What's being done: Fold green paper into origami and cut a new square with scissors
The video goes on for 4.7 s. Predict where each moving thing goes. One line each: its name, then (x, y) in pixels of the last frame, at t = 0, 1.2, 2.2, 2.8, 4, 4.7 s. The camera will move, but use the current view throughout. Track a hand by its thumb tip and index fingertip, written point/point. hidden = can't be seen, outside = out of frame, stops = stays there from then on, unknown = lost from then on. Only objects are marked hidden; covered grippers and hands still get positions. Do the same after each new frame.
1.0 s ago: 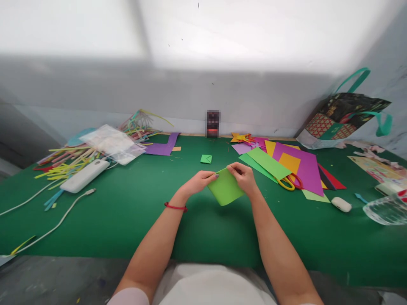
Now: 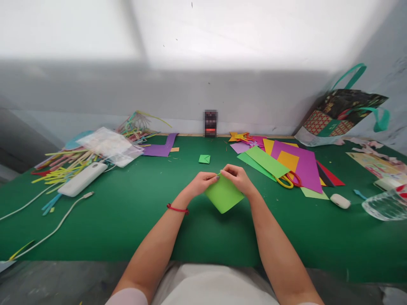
lime green paper square: (224, 195) (224, 192) (223, 193) (226, 185) (223, 190) (224, 190)
right hand: (220, 172)/(225, 178) (221, 172)/(222, 177) (219, 172)/(221, 179) (230, 164)/(231, 170) (223, 169)/(226, 175) (223, 168)/(226, 174)

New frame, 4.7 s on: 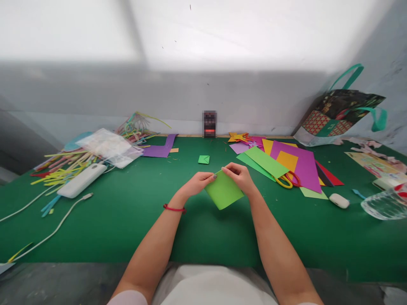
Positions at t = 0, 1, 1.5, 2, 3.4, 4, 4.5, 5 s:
lime green paper square: (223, 191) (226, 186) (225, 186) (226, 184) (227, 181) (228, 180) (228, 176) (225, 185)
left hand: (218, 176)/(209, 185) (217, 176)/(218, 181) (219, 177)/(218, 184) (220, 176)/(222, 184) (224, 180)/(230, 191) (227, 183)/(226, 197) (228, 187)/(226, 199) (217, 179)/(221, 178)
right hand: (222, 169)/(225, 175) (228, 165)/(229, 172) (227, 165)/(228, 172) (230, 164)/(230, 170) (232, 162)/(232, 168) (235, 160)/(234, 167) (237, 158)/(236, 165) (228, 165)/(230, 172)

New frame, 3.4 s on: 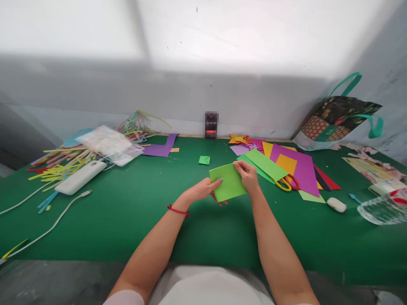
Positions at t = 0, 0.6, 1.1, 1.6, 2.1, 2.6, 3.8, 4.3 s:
lime green paper square: (228, 182) (229, 181) (229, 177) (226, 186) (221, 191) stops
left hand: (225, 181)/(230, 192) (228, 184)/(226, 198) (229, 188)/(226, 200) (219, 179)/(222, 179) (216, 175)/(207, 183) stops
right hand: (234, 163)/(233, 169) (236, 161)/(235, 168) (238, 160)/(237, 167) (230, 166)/(231, 173) (222, 170)/(222, 175) stops

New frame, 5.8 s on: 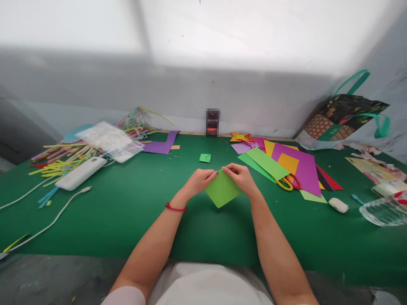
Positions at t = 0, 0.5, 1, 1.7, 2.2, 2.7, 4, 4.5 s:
lime green paper square: (223, 189) (222, 189) (223, 189) (223, 190) (223, 195) (225, 198) (226, 186) (223, 196)
left hand: (217, 173)/(206, 181) (217, 173)/(207, 180) (217, 173)/(207, 181) (217, 173)/(207, 181) (220, 177)/(213, 186) (219, 179)/(212, 187) (220, 174)/(214, 184) (219, 177)/(214, 183)

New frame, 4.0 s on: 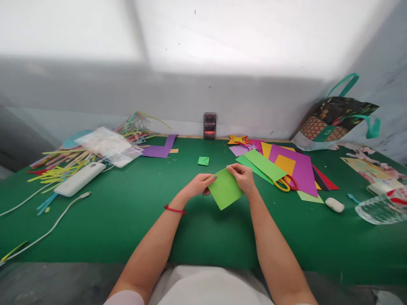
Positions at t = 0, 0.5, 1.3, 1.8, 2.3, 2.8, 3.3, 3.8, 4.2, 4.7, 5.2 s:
lime green paper square: (225, 189) (222, 199) (218, 199) (215, 199) (216, 190) (216, 186) (217, 184) (217, 184) (218, 183) (219, 181) (220, 179)
left hand: (218, 177)/(213, 187) (217, 180)/(213, 187) (215, 180)/(212, 186) (213, 183)/(206, 190) (213, 174)/(208, 185) (209, 169)/(207, 181) (206, 166)/(204, 182) (210, 168)/(210, 180) (213, 170)/(209, 182) (218, 175)/(219, 185) (220, 177)/(218, 189)
right hand: (226, 168)/(227, 173) (218, 176)/(219, 182) (215, 176)/(215, 181) (214, 175)/(215, 181) (221, 168)/(220, 173) (224, 166)/(221, 171) (226, 165)/(224, 169) (227, 165)/(224, 169) (227, 165)/(225, 168) (230, 164)/(228, 167) (233, 163)/(230, 166)

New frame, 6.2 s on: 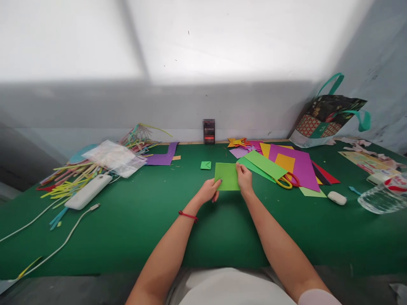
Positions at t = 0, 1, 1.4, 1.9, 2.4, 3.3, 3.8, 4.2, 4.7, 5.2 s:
lime green paper square: (227, 177) (225, 180) (226, 180) (226, 180) (225, 179) (203, 163) (187, 160) (190, 160) (193, 161) (221, 175)
red and yellow handled scissors: (286, 179) (286, 179) (281, 175) (279, 173) (268, 173) (237, 174) (222, 185) (220, 187) (224, 190) (224, 190)
light green rectangular paper sheet: (265, 165) (246, 156) stops
left hand: (223, 179)/(221, 188) (222, 185)/(222, 193) (223, 185)/(222, 194) (223, 185)/(221, 194) (223, 184)/(222, 191) (198, 164)/(198, 171) (184, 166)/(185, 168) (186, 164)/(187, 169) (191, 163)/(192, 170) (217, 177)/(216, 181)
right hand: (237, 162)/(232, 168) (252, 165)/(250, 159) (268, 166)/(267, 163) (279, 177)/(278, 169) unknown

